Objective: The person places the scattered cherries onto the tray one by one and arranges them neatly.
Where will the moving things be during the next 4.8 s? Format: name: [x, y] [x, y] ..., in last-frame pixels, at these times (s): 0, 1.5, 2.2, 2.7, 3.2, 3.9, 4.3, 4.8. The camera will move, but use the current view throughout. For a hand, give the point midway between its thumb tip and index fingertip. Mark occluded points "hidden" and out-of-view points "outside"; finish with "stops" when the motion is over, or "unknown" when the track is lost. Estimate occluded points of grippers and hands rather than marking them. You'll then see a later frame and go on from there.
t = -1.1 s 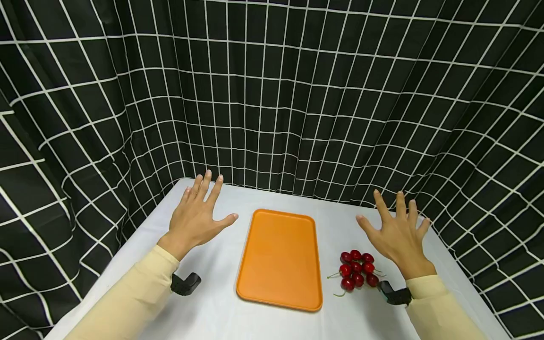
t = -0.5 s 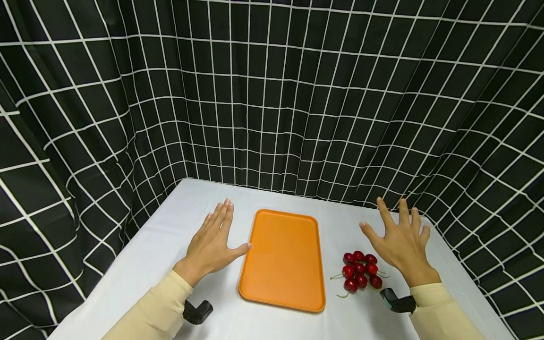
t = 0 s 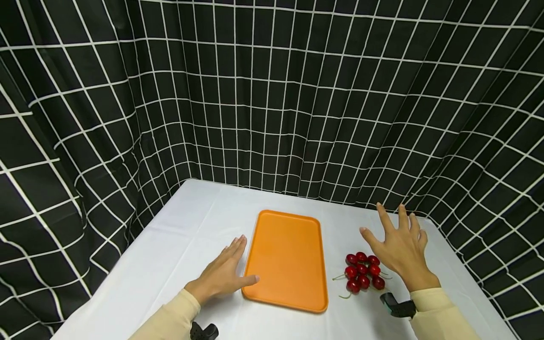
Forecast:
red cherry: [375, 270] [375, 270] [375, 270] [376, 269] [376, 259] [333, 220] [307, 210] [283, 210]
left hand: [257, 257] [259, 279] unknown
right hand: [377, 216] [398, 237] [395, 268] [391, 275] [393, 267] [348, 225] [322, 215] [297, 214]

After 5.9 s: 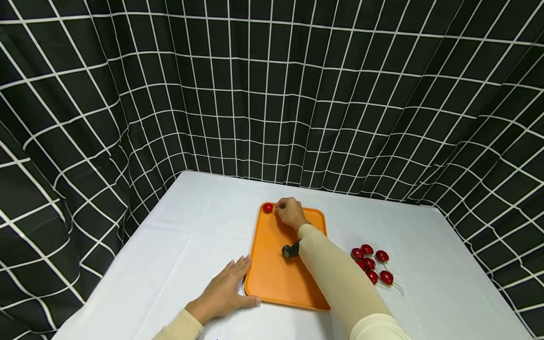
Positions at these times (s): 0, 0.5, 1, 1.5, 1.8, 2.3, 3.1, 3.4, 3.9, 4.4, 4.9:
red cherry: [387, 278] [387, 278] [387, 278] [387, 278] [387, 278] [387, 278] [387, 278] [387, 276] [391, 249] [368, 222] [331, 204]
right hand: [281, 209] [280, 209] [303, 203] [370, 202] [394, 211] [416, 250] [403, 283] [403, 286] [403, 255] [382, 227] [346, 209]

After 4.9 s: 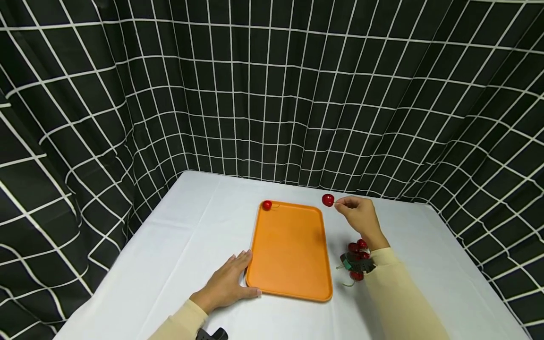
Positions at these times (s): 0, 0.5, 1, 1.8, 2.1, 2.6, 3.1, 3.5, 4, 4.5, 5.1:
red cherry: [328, 199] [299, 194] [279, 199] [266, 212] stops
right hand: [342, 205] [312, 199] [291, 203] [278, 215] [277, 214] [276, 214] [287, 209] [308, 203] [366, 211] [398, 235] [395, 253]

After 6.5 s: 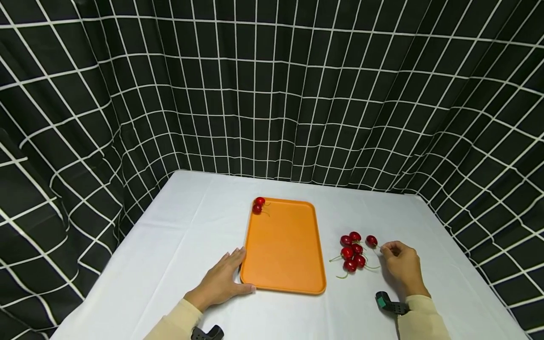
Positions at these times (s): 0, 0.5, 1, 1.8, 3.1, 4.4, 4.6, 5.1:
red cherry: [371, 242] [357, 222] [311, 206] [262, 217] [258, 219] stops
right hand: [389, 249] [376, 229] [330, 211] [277, 218] [273, 219] [276, 222] [279, 218] [302, 197]

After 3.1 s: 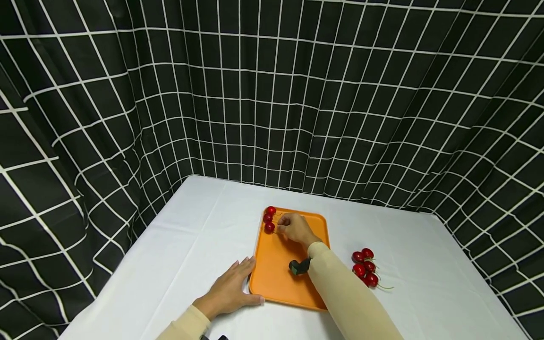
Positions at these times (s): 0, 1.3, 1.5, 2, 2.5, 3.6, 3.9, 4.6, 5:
red cherry: [371, 280] [371, 280] [371, 280] [371, 280] [371, 280] [371, 280] [371, 280] [372, 279] [382, 266]
right hand: [284, 228] [287, 232] [290, 228] [316, 208] [382, 215] [391, 280] [390, 285] [386, 289] [395, 274]

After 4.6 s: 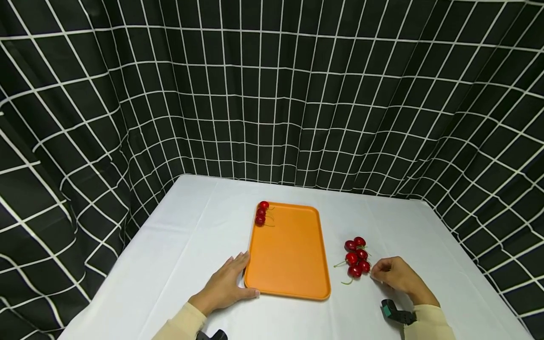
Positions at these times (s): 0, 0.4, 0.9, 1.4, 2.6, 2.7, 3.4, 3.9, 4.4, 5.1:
red cherry: [364, 267] [373, 254] [346, 235] [311, 227] [261, 228] stops
right hand: [378, 276] [386, 261] [361, 239] [325, 231] [275, 231] [274, 232] [271, 233] [273, 233] [276, 229] [309, 212]

